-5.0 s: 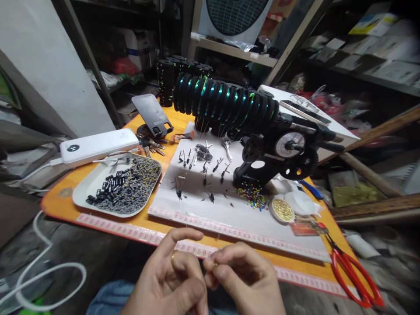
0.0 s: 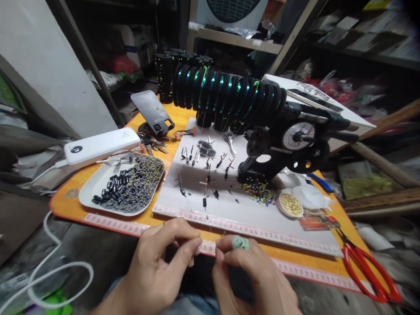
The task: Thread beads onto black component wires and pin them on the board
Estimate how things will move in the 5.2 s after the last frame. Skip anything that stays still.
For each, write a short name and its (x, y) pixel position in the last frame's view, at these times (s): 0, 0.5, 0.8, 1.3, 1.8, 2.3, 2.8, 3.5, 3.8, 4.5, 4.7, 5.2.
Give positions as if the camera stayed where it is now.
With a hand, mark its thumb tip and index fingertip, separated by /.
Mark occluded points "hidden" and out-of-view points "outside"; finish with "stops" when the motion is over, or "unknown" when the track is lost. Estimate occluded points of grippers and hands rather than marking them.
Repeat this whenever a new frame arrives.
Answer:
black float seat on thin line: (205, 203) (211, 207) (202, 211) (189, 214) (190, 205) (194, 206) (194, 206) (187, 205) (191, 204) (195, 209) (190, 209) (187, 204)
left hand: (193, 240)/(199, 253) (219, 240)/(233, 211) (212, 244)/(234, 239) (199, 246)/(203, 261) (197, 232)/(201, 241) (203, 228)/(214, 233) (205, 228)/(206, 238) (198, 232)/(205, 237) (196, 236)/(200, 247) (197, 234)/(195, 240) (197, 239)/(200, 244) (195, 242)/(207, 246)
right hand: (227, 252)/(222, 261) (244, 254)/(253, 260) (238, 246)/(241, 248) (231, 259)/(221, 258) (237, 249)/(239, 266) (223, 247)/(210, 245) (227, 236)/(221, 231) (215, 238)/(208, 243) (211, 240)/(203, 247) (211, 239)/(199, 238) (212, 241)/(206, 244) (217, 244)/(212, 253)

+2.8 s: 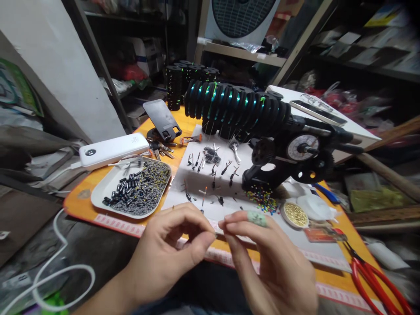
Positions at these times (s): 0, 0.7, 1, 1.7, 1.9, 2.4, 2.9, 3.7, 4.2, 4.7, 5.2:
left hand: (212, 233)/(214, 243) (205, 237)/(213, 241) (204, 241)/(208, 252) (204, 239)/(202, 244) (203, 243)/(207, 249) (202, 247)/(214, 251) (207, 244)/(211, 250) (209, 248)/(209, 257) (209, 244)/(208, 257) (205, 234)/(206, 245) (207, 237)/(210, 240)
right hand: (233, 242)/(228, 236) (221, 243)/(215, 248) (218, 245)/(210, 251) (218, 244)/(208, 243) (218, 246)/(213, 249) (223, 250)/(219, 258) (221, 244)/(215, 256) (219, 250)/(214, 263) (212, 249)/(208, 260) (219, 248)/(218, 240) (221, 248)/(213, 246)

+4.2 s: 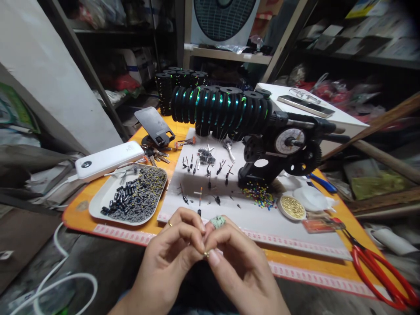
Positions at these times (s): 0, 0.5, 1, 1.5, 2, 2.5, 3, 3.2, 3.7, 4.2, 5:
black float seat on thin line: (199, 213) (196, 210) (198, 209) (215, 198) (220, 200) (215, 207) (233, 211) (235, 210) (236, 210) (236, 210) (228, 213)
left hand: (203, 244)/(204, 257) (199, 235)/(201, 246) (203, 238)/(205, 240) (196, 226)/(210, 224) (204, 223)/(210, 226) (211, 220)/(214, 225) (210, 220)/(215, 227) (210, 219)/(215, 226) (210, 218)/(215, 226) (210, 219)/(215, 225) (205, 264)/(220, 276)
right hand: (208, 249)/(204, 260) (215, 247)/(213, 240) (218, 248)/(209, 246) (221, 233)/(218, 234) (231, 233)/(228, 228) (237, 230)/(233, 230) (248, 233)/(243, 234) (250, 235)/(246, 235) (249, 235)/(246, 236) (248, 236)/(246, 237) (243, 249)/(243, 258)

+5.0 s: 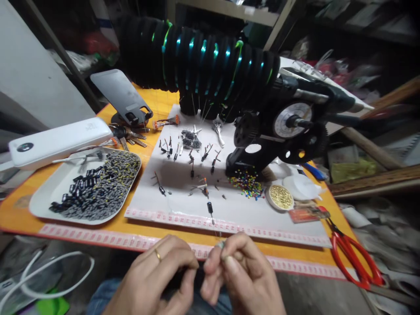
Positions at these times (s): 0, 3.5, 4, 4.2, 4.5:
black float seat on thin line: (210, 207) (187, 215) (185, 218) (172, 224) (191, 211)
left hand: (179, 265)/(195, 281) (181, 234)/(203, 221) (182, 271)/(200, 291) unknown

